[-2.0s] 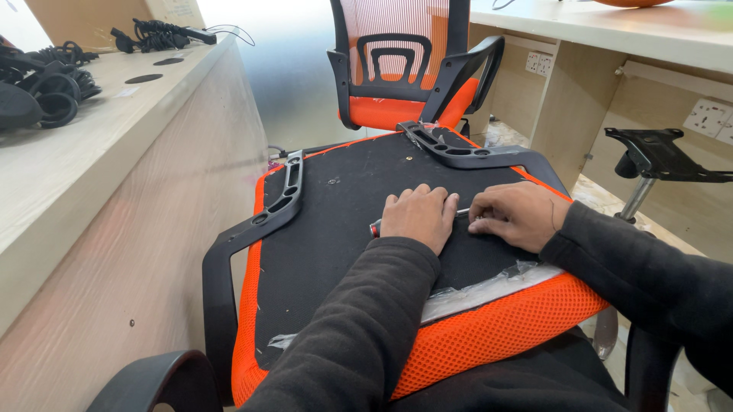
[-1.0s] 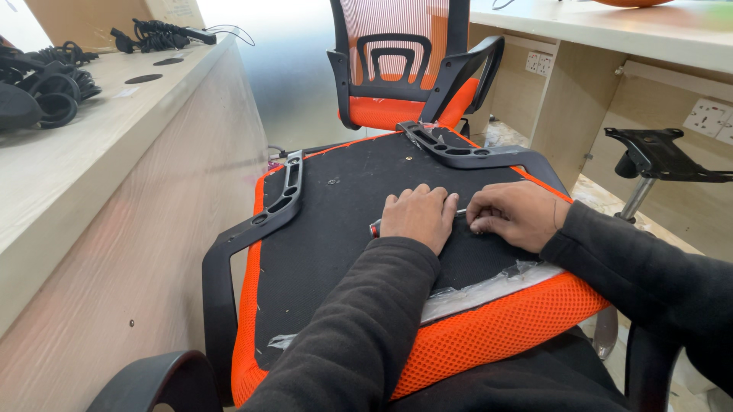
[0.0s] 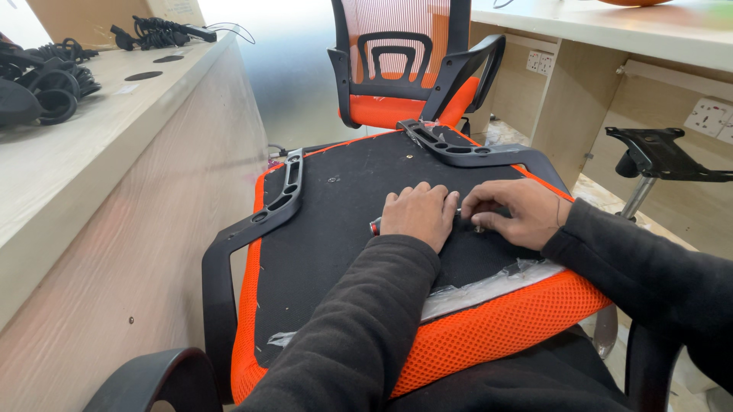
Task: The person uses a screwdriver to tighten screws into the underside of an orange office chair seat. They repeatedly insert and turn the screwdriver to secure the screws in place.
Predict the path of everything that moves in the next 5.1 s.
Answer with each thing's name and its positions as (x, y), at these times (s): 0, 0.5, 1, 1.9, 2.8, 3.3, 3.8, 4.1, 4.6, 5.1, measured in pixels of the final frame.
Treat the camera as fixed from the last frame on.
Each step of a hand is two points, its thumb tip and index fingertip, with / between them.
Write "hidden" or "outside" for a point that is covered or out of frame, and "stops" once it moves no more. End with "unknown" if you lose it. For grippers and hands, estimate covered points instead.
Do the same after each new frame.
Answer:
dark metal screw: (479, 225) (479, 225) (479, 223) (479, 220) (479, 222) (478, 220) (477, 214) (467, 234) (460, 239) (468, 232)
left hand: (455, 196)/(440, 204) (456, 195)/(441, 202) (454, 195)/(441, 203) (455, 196)/(440, 204) (454, 196)/(441, 204) (455, 196)/(440, 205) (454, 196)/(441, 203) (451, 193)/(442, 191) (436, 207)/(441, 170) (450, 216)/(459, 149)
right hand: (477, 221)/(465, 213) (475, 222)/(477, 216) (481, 222)/(474, 222) (478, 229)/(466, 226) (484, 225)/(473, 226) (483, 226)/(468, 224) (474, 218)/(475, 208) (467, 232)/(462, 223) (470, 238)/(460, 230) (468, 214)/(462, 203)

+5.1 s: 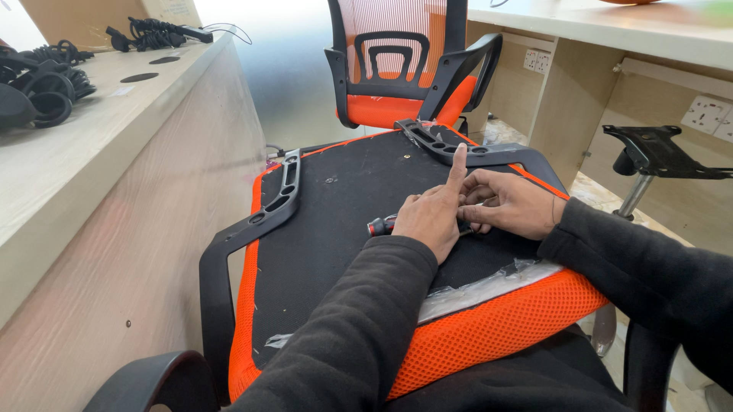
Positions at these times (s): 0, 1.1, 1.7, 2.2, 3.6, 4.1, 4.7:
dark metal screw: (466, 231) (479, 203) (480, 211) stops
left hand: (448, 215)/(457, 148) (471, 220)/(474, 205) (465, 222)/(447, 209) (459, 218)/(443, 209) (456, 209)/(444, 206) stops
right hand: (467, 213)/(460, 202) (481, 192)/(479, 195) (483, 214)/(479, 209) (480, 232)/(476, 222) (469, 231)/(482, 223) (475, 229)/(478, 224) (472, 231)/(471, 227)

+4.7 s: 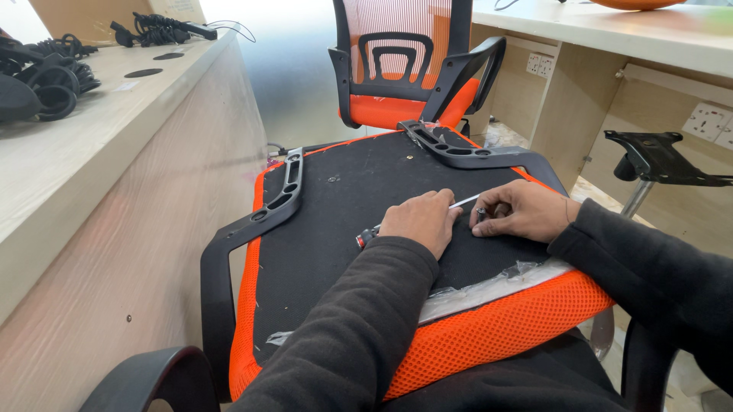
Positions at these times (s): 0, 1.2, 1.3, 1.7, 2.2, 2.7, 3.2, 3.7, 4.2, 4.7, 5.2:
red and black screwdriver: (424, 216) (404, 208) (404, 209) (404, 208) (401, 200) (403, 205) (411, 189) (445, 148) (506, 113) (496, 121) (495, 122)
left hand: (457, 210)/(445, 207) (431, 197)/(419, 200) (432, 197)/(419, 202) (433, 196)/(421, 202) (425, 186)/(415, 191) (432, 190)/(424, 188) (438, 192)/(443, 180) (456, 175)/(473, 150) (473, 211)/(472, 209) (477, 213)/(480, 203) (495, 218)/(484, 211)
right hand: (472, 234)/(471, 230) (471, 236)/(490, 230) (470, 240)/(472, 227) (472, 235)/(472, 230) (479, 240)/(476, 228) (470, 241)/(477, 222) (482, 192)/(481, 159) (485, 182)/(473, 174) (499, 159)/(492, 164) (489, 170)/(481, 173) (488, 175)/(482, 175)

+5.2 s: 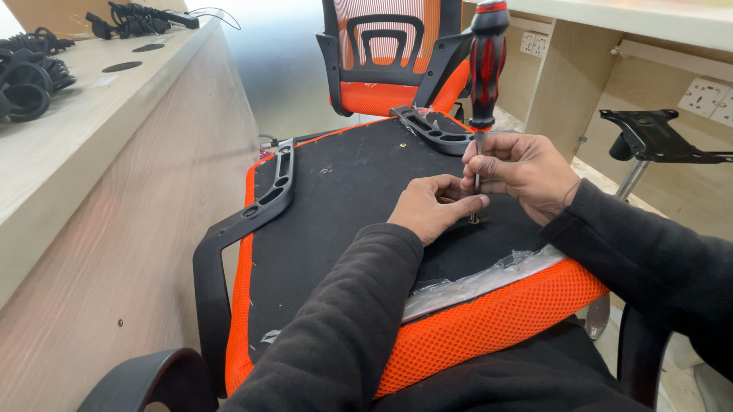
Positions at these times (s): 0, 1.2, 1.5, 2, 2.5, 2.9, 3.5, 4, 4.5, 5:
red and black screwdriver: (482, 105) (489, 108) (483, 110) (478, 112) (466, 113) (471, 115) (477, 112) (471, 115) (479, 113) (465, 116)
left hand: (484, 204)/(473, 197) (483, 199)/(480, 189) (488, 202)/(482, 179) (482, 200)/(483, 186) (486, 204)/(485, 191) (486, 206)/(483, 192) (485, 200)/(489, 191) (482, 201)/(486, 195) (483, 204)/(480, 191) (481, 197)/(483, 189)

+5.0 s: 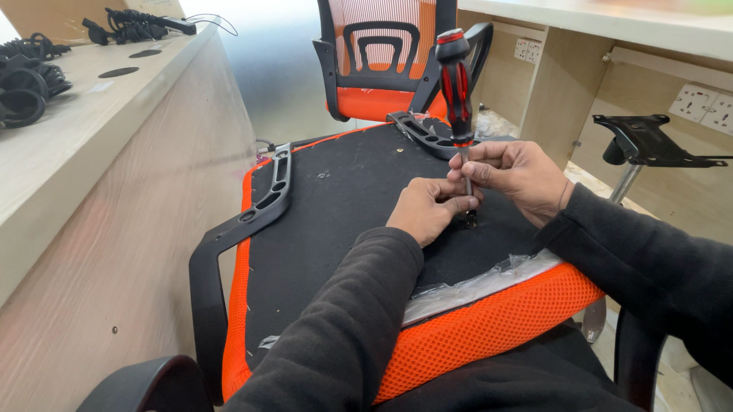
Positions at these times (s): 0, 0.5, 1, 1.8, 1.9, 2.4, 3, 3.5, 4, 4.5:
left hand: (476, 202)/(479, 194) (477, 207)/(470, 200) (475, 207)/(475, 199) (475, 210)/(476, 202) (474, 209)/(477, 198) (477, 214)/(475, 202) (477, 214)/(475, 203) (476, 208)/(481, 201) (475, 217)/(473, 206) (473, 207)/(477, 197)

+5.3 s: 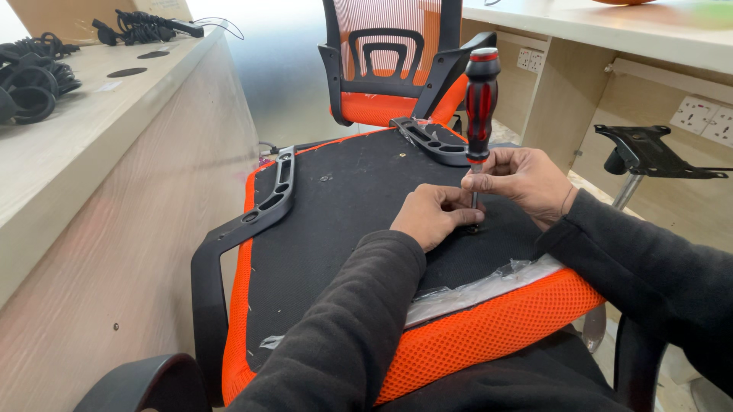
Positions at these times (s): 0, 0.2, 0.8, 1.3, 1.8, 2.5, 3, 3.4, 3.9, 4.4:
red and black screwdriver: (478, 135) (474, 135) (463, 138) (479, 139) (480, 136) (482, 136) (471, 140) (475, 137) (479, 138) (472, 142)

